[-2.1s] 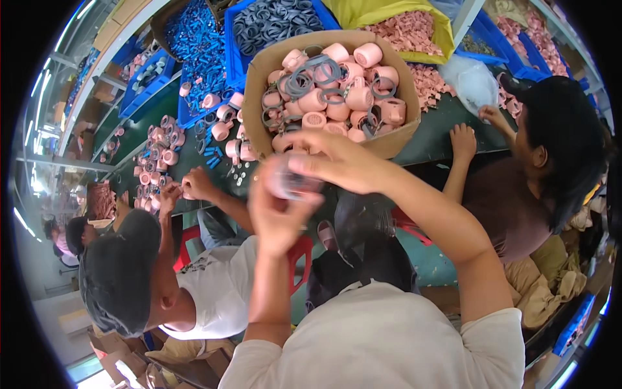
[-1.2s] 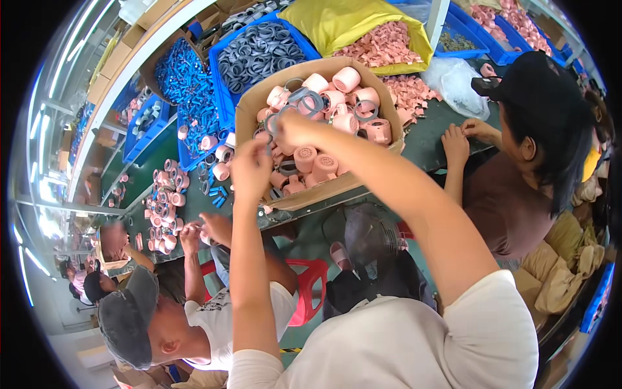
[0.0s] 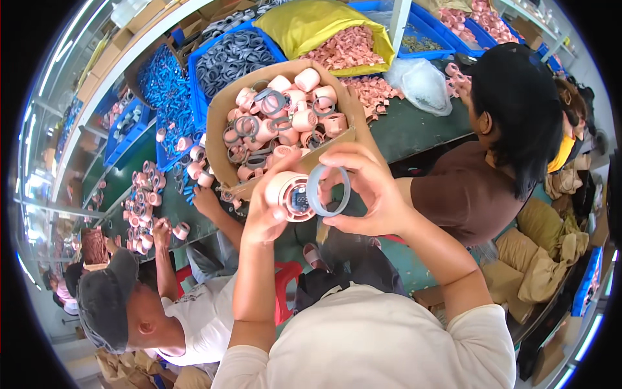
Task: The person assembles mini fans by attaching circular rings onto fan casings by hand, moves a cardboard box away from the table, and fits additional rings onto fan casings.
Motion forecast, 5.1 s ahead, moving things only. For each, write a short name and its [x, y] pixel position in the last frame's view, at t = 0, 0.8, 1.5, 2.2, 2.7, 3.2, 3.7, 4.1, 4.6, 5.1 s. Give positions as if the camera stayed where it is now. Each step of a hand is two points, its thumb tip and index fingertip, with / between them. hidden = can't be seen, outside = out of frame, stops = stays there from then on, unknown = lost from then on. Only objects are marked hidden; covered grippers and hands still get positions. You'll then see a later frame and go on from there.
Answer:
pink fan casing: [291, 196] [316, 235] [299, 230] [298, 242] [269, 212] [212, 185] hidden hidden hidden hidden
grey plastic ring: [328, 190] [322, 230] [310, 247] [298, 263] [277, 211] hidden hidden hidden hidden hidden
pink fan casing: hidden hidden hidden hidden hidden hidden hidden [254, 132] [283, 170] [329, 193]
grey plastic ring: hidden hidden hidden hidden hidden hidden [313, 94] [370, 134] [360, 153] [333, 192]
left hand: [286, 204]/[294, 156] [296, 233]/[305, 183] [330, 257]/[290, 211] [326, 278]/[287, 226] [284, 225]/[255, 199] [197, 183]/[202, 184] [281, 161]/[283, 141] [260, 137]/[252, 122] [272, 203]/[259, 154] [332, 217]/[311, 159]
right hand: [332, 222]/[326, 161] [349, 240]/[305, 232] [340, 279]/[302, 271] [339, 270]/[304, 251] [261, 179]/[268, 186] [269, 147]/[271, 140] [310, 113]/[311, 105] [400, 130]/[381, 147] [401, 157]/[342, 117] [327, 181]/[322, 159]

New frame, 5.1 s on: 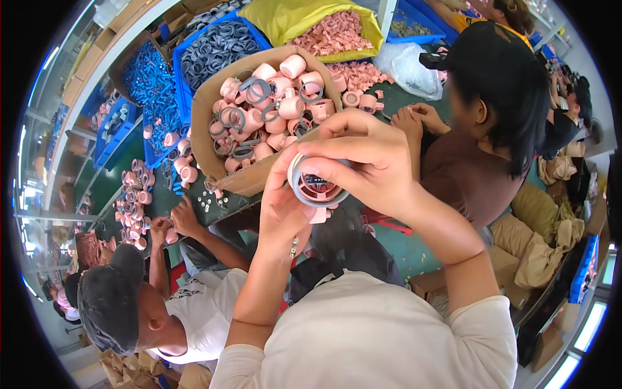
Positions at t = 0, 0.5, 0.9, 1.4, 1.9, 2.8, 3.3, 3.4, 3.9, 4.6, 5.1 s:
pink fan casing: [316, 182] [295, 203] [297, 210] [295, 202] [210, 192] [195, 187] stops
grey plastic ring: [320, 181] [303, 219] [310, 224] [297, 210] [211, 192] hidden hidden hidden hidden hidden hidden
pink fan casing: hidden hidden hidden hidden hidden hidden [265, 106] [237, 129] [269, 161] [279, 175] [280, 189]
grey plastic ring: hidden hidden hidden hidden hidden [318, 57] [364, 106] [358, 114] [312, 148] [276, 180] [284, 203]
left hand: [320, 207]/[297, 147] [334, 250]/[282, 164] [335, 257]/[276, 171] [325, 245]/[283, 174] [227, 196]/[208, 184] [290, 111]/[294, 95] [267, 114]/[263, 93] [226, 130]/[238, 110] [268, 171]/[253, 144] [304, 208]/[264, 146] [305, 232]/[259, 155]
right hand: [313, 169]/[306, 146] [299, 233]/[289, 209] [300, 239]/[306, 216] [293, 209]/[289, 180] [238, 154]/[241, 148] [319, 55]/[310, 57] [351, 100]/[319, 99] [348, 108]/[314, 109] [303, 141]/[294, 132] [289, 170]/[274, 137] [293, 193]/[280, 157]

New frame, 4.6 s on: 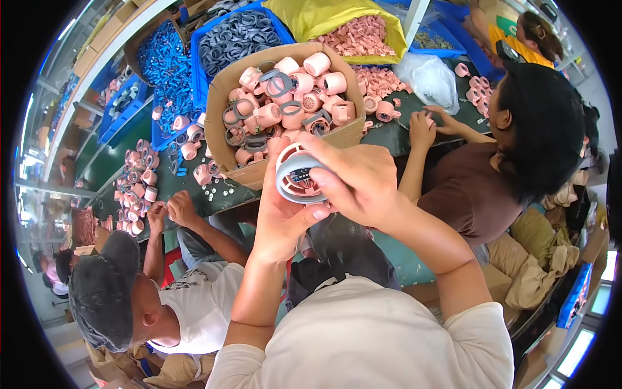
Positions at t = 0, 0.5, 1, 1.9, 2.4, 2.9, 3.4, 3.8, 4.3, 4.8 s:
pink fan casing: [302, 173] [305, 189] [311, 194] [227, 171] [211, 177] hidden hidden hidden hidden hidden
grey plastic ring: [304, 179] [313, 205] [317, 202] [227, 170] [211, 177] hidden hidden hidden hidden hidden
pink fan casing: hidden hidden hidden hidden hidden hidden [275, 114] [255, 139] [279, 193] [315, 167]
grey plastic ring: hidden hidden hidden hidden [304, 69] [397, 108] [408, 122] [346, 126] [316, 184] [326, 165]
left hand: [328, 211]/[288, 141] [332, 237]/[286, 151] [332, 228]/[298, 169] [229, 175]/[216, 171] [276, 124]/[274, 115] [299, 120]/[299, 102] [288, 121]/[272, 81] [220, 141]/[245, 114] [278, 222]/[291, 171] [306, 186]/[313, 145]
right hand: [319, 171]/[310, 135] [327, 196]/[321, 158] [313, 184]/[309, 157] [258, 143]/[259, 137] [308, 60]/[300, 69] [405, 101]/[376, 104] [404, 115]/[369, 114] [357, 119]/[342, 129] [312, 184]/[303, 159] [334, 152]/[335, 137]

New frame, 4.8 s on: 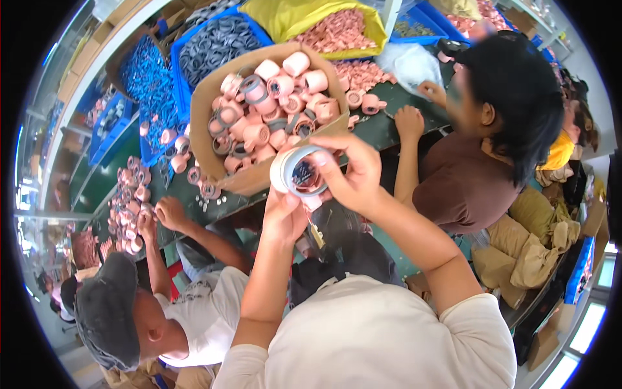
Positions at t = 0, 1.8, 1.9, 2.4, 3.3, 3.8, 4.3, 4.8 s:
pink fan casing: [298, 173] [288, 214] [276, 206] [221, 185] hidden hidden hidden hidden
grey plastic ring: [308, 171] [292, 215] [282, 207] [221, 184] hidden hidden hidden hidden
pink fan casing: hidden hidden hidden hidden hidden hidden [283, 101] [223, 180]
left hand: [290, 195]/[295, 151] [312, 222]/[284, 189] [289, 218]/[263, 189] [225, 178]/[213, 184] [222, 126]/[221, 113] [230, 138]/[226, 137] [254, 111]/[262, 112] [236, 184]/[213, 169]
right hand: [315, 157]/[315, 141] [265, 190]/[268, 188] [255, 183]/[255, 184] [309, 137]/[300, 131] [253, 165]/[242, 155] [274, 133]/[269, 133] [287, 103]/[276, 95] [242, 141]/[233, 137]

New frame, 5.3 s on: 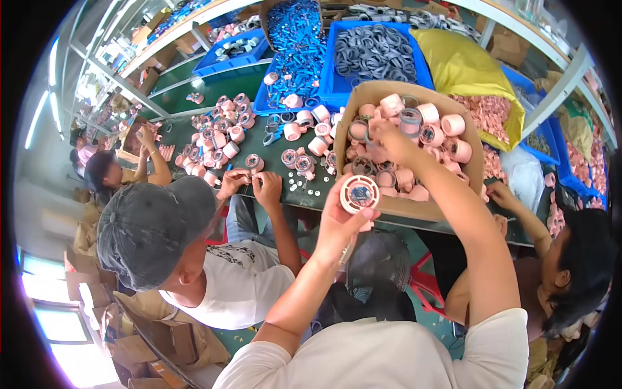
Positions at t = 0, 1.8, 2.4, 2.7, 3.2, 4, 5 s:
pink fan casing: [360, 194] [416, 240] [423, 259] [429, 257] [396, 252] [293, 132] hidden
grey plastic ring: [375, 148] [429, 260] [438, 283] [444, 279] [404, 252] [292, 131] hidden
left hand: [371, 211]/[351, 176] [428, 285]/[402, 200] [429, 317]/[412, 216] [436, 312]/[413, 210] [407, 272]/[407, 234] [312, 126]/[302, 122] [385, 144]/[367, 110]
right hand: [375, 147]/[373, 136] [433, 253]/[449, 225] [432, 284]/[456, 261] [445, 272]/[466, 252] [387, 226]/[382, 222] [364, 156]/[360, 151] [516, 217]/[493, 185]

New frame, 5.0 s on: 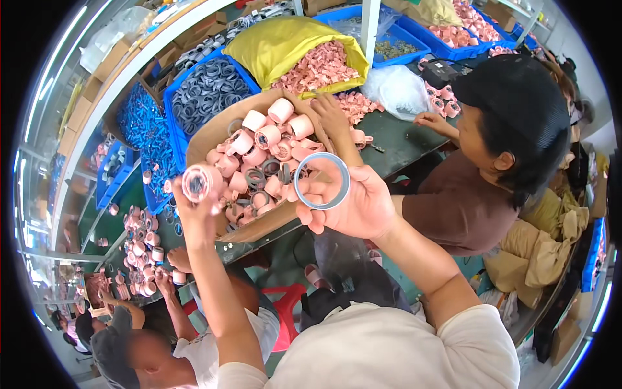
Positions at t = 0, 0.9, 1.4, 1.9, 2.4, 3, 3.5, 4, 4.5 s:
pink fan casing: [200, 184] [260, 240] [251, 264] [256, 268] [273, 270] [210, 225] hidden hidden hidden
grey plastic ring: [322, 181] [258, 244] [261, 282] [264, 283] [277, 267] hidden hidden hidden hidden
pink fan casing: hidden hidden hidden hidden hidden hidden [224, 166] [210, 187] [292, 234]
grey plastic ring: hidden hidden hidden hidden hidden hidden [263, 161] [307, 183] [300, 228]
left hand: [213, 189]/[191, 170] [286, 265]/[232, 218] [288, 306]/[215, 237] [296, 309]/[218, 242] [297, 281]/[264, 253] [210, 231]/[211, 230] [228, 159]/[226, 150] [202, 192]/[200, 169] [303, 260]/[281, 212]
right hand: [351, 162]/[299, 156] [265, 232]/[279, 221] [272, 280]/[277, 262] [271, 283]/[274, 262] [248, 269]/[248, 256] [266, 169]/[262, 165] [263, 154]/[260, 149] [293, 177]/[272, 179] [300, 220]/[289, 200]

